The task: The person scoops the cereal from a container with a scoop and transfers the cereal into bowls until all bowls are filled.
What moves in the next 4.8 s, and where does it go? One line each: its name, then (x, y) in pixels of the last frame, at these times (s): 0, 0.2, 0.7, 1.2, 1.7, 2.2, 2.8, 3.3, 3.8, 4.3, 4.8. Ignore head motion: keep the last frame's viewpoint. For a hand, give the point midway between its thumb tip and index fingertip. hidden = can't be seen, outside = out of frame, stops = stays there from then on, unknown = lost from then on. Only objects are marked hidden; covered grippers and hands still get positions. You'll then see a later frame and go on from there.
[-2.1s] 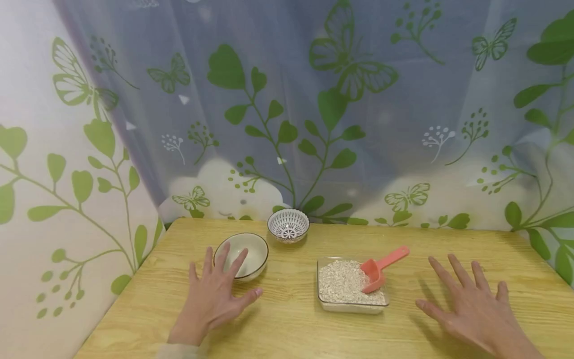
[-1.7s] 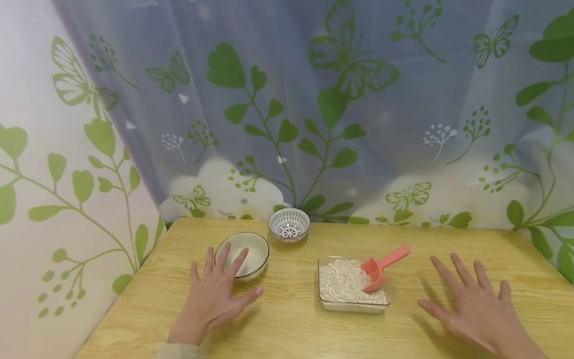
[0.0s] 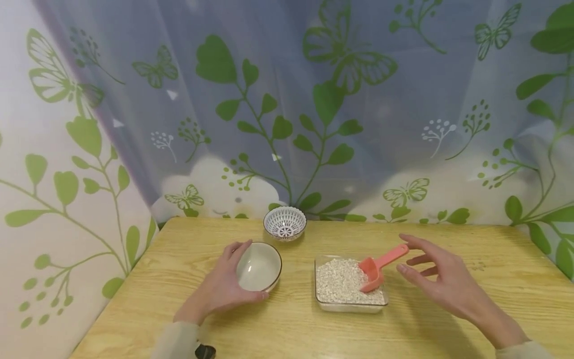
pink plastic scoop: (374, 270) (374, 270) (374, 270) (375, 274) (375, 275) stops
left hand: (261, 261) (264, 265) (303, 259) (330, 268) stops
right hand: (393, 247) (391, 248) (388, 252) (385, 258) (388, 266) (391, 273) (389, 277) (389, 278) (384, 274) stops

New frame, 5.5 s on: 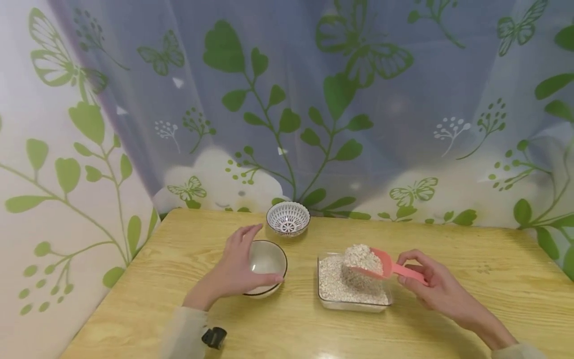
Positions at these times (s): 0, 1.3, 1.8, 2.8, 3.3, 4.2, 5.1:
cream bowl with dark rim: (257, 268) (276, 271) stops
pink plastic scoop: (378, 264) (370, 252) (346, 251) (295, 258) (290, 252) (324, 245) (370, 276)
left hand: (274, 245) (269, 263) (269, 264) (269, 263) (269, 263) (274, 253) (336, 266)
right hand: (393, 267) (382, 257) (361, 253) (313, 255) (310, 255) (342, 249) (384, 272)

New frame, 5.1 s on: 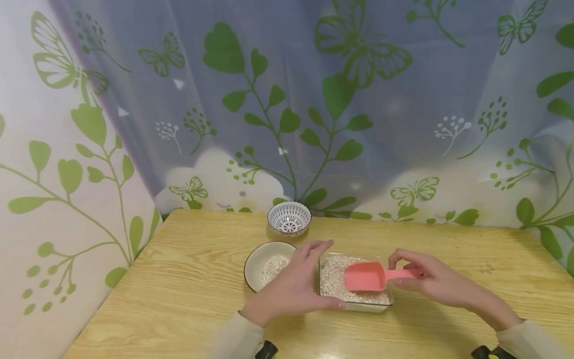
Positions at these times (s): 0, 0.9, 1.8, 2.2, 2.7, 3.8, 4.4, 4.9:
pink plastic scoop: (370, 276) (393, 266) (393, 270) (387, 272) (385, 273) (382, 276) (380, 276) (387, 275)
rectangular glass container of oats: (354, 283) (364, 279) stops
right hand: (385, 272) (405, 261) (397, 267) (394, 269) (396, 270) (402, 273) (401, 274) (408, 276)

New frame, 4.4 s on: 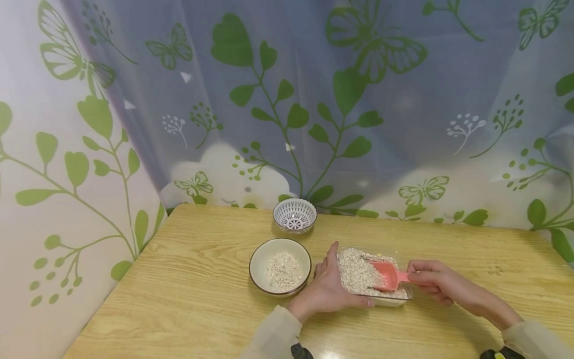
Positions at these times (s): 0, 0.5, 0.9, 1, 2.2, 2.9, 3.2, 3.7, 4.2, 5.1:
pink plastic scoop: (387, 276) (394, 275) (394, 275) (395, 274) (404, 245) (391, 236) (380, 235) (357, 239) (333, 244) (301, 257)
right hand: (409, 274) (415, 277) (416, 277) (417, 276) (425, 255) (413, 245) (402, 246) (378, 248) (354, 250) (325, 263)

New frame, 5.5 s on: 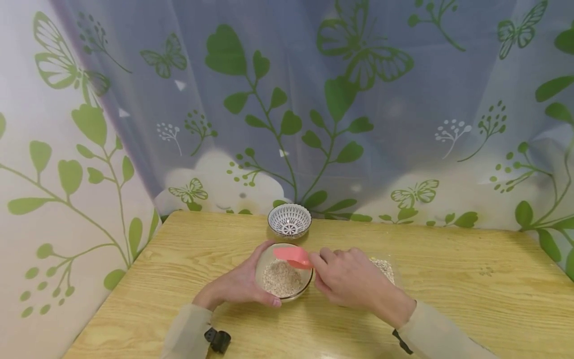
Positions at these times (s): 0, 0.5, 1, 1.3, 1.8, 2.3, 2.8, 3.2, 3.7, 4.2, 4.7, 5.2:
pink plastic scoop: (295, 257) (297, 256) (307, 256) (325, 256) (361, 257) (371, 272) (386, 275) (390, 271) (396, 271) (398, 266) (391, 269) (385, 272)
left hand: (278, 264) (278, 264) (278, 264) (277, 264) (274, 261) (294, 251) (344, 267) (352, 262) stops
right hand: (320, 266) (322, 267) (330, 261) (350, 259) (386, 261) (396, 271) (410, 275) (413, 269) (410, 264) (411, 262) (399, 259) (400, 262)

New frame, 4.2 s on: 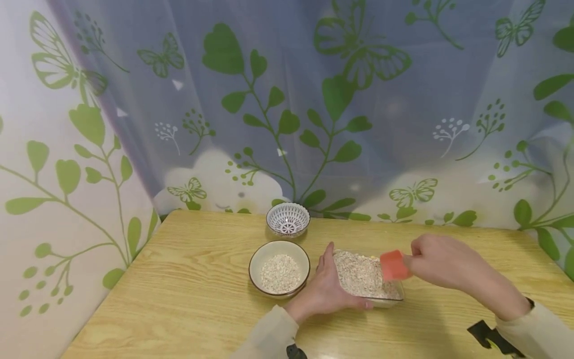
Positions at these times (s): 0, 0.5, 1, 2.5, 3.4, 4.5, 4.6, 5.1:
pink plastic scoop: (396, 265) (389, 268) (383, 271) (379, 276) (393, 260) (390, 256) (389, 255) (385, 253)
left hand: (348, 264) (347, 264) (347, 265) (348, 264) (347, 265) (345, 249) (342, 250) (303, 249)
right hand: (409, 261) (397, 258) (398, 261) (404, 269) (411, 264) (410, 261) (410, 260) (407, 256)

